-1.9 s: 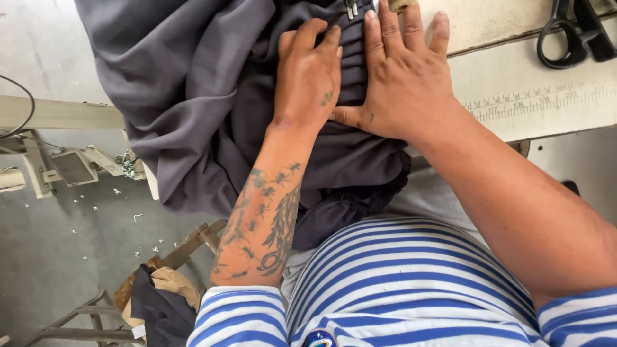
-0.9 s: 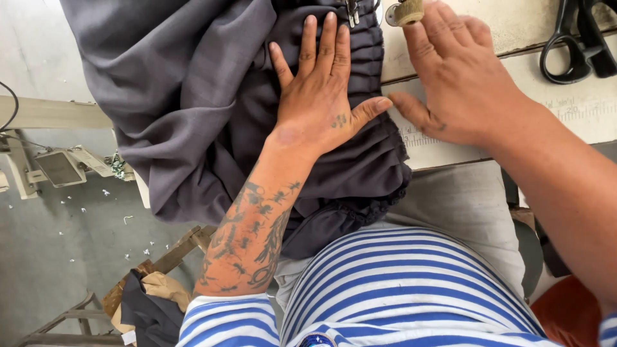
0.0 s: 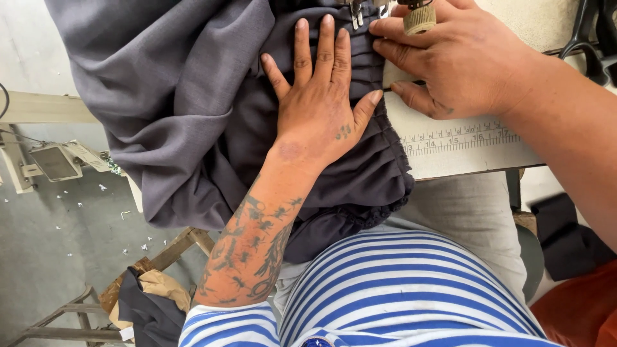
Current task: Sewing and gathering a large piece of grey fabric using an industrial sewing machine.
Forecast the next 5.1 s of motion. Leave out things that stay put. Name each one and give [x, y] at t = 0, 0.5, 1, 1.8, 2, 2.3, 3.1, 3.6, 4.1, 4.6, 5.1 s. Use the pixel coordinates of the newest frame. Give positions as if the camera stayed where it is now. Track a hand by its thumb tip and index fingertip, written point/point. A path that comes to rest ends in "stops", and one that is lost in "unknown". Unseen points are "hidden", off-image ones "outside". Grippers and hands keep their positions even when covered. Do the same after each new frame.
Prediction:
left hand: [381, 89]/[342, 30] [376, 86]/[350, 26] [385, 85]/[344, 29] [383, 69]/[342, 14] [385, 62]/[342, 8] [385, 61]/[339, 4] [371, 66]/[340, 13] [369, 56]/[339, 3] [364, 48]/outside [337, 61]/[334, 25] [316, 47]/[314, 49]

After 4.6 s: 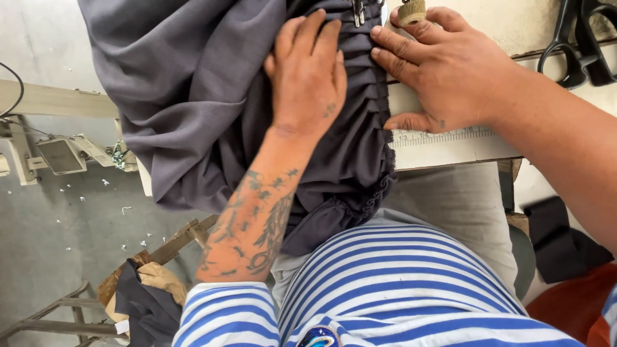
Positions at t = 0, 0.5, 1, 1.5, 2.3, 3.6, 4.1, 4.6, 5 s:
large grey gathered fabric: [241, 104] [242, 93] [248, 98] [249, 80] [244, 90] [241, 51] [250, 75] [253, 140] [241, 118]
left hand: [340, 56]/[337, 22] [320, 41]/[319, 44] [390, 95]/[357, 32] [391, 92]/[358, 29] [394, 88]/[352, 25] [395, 58]/[351, 4] [269, 163]/[257, 134] [312, 179]/[298, 151] [285, 131]/[281, 128]
right hand: [389, 130]/[376, 48] [383, 126]/[375, 43] [386, 128]/[373, 44] [392, 113]/[373, 32] [392, 114]/[378, 38] [385, 89]/[384, 12] [398, 299]/[390, 269] [375, 252]/[363, 240] [345, 234]/[347, 237]

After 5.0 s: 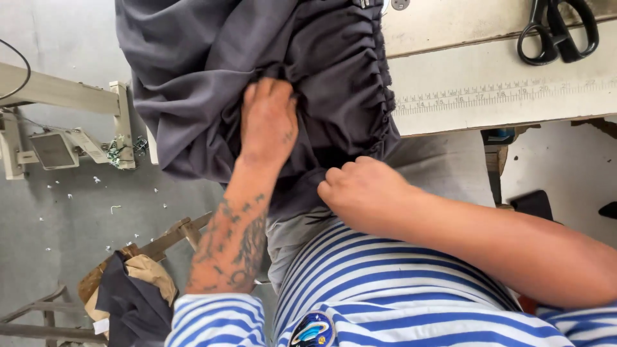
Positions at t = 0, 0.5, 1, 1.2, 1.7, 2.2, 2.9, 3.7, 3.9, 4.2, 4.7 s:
large grey gathered fabric: [253, 82] [260, 66] [260, 60] [253, 64] [254, 72] [258, 65] [259, 58] [251, 56] [252, 52] [251, 54] [252, 58]
left hand: [291, 101]/[287, 98] [268, 8]/[271, 3] [267, 59]/[270, 28] [349, 110]/[340, 115] [297, 122]/[288, 116] [326, 94]/[314, 81] [327, 30]/[334, 28] [352, 5]/[344, 6] [331, 24]/[338, 21] [345, 19]/[349, 22] [350, 22]/[349, 30]
right hand: [342, 199]/[344, 201] [416, 205]/[397, 198] [389, 176]/[386, 173] [369, 196]/[363, 176] [379, 200]/[372, 192] [368, 103]/[389, 101] [369, 69]/[374, 41] [369, 66]/[371, 29] [371, 63]/[374, 32] [373, 63]/[374, 32] [384, 61]/[380, 12]

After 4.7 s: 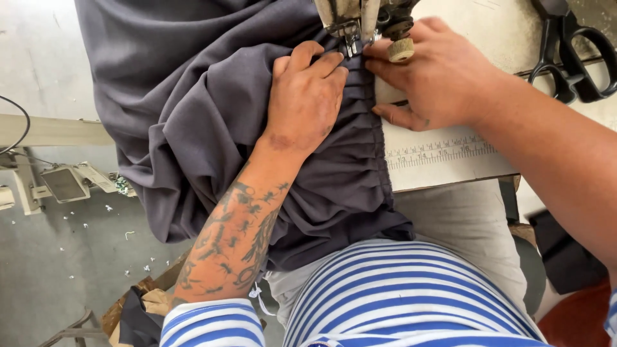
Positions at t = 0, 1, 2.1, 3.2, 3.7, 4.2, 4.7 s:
left hand: [338, 71]/[338, 79] [336, 82]/[337, 69] [335, 91]/[343, 70] [335, 76]/[336, 53] [312, 107]/[312, 83] [344, 72]/[346, 63] [343, 71]/[342, 71]
right hand: [379, 110]/[370, 57] [376, 108]/[365, 50] [375, 131]/[363, 62] [375, 112]/[363, 43] [371, 135]/[364, 79] [371, 133]/[368, 74] [368, 132]/[367, 74]

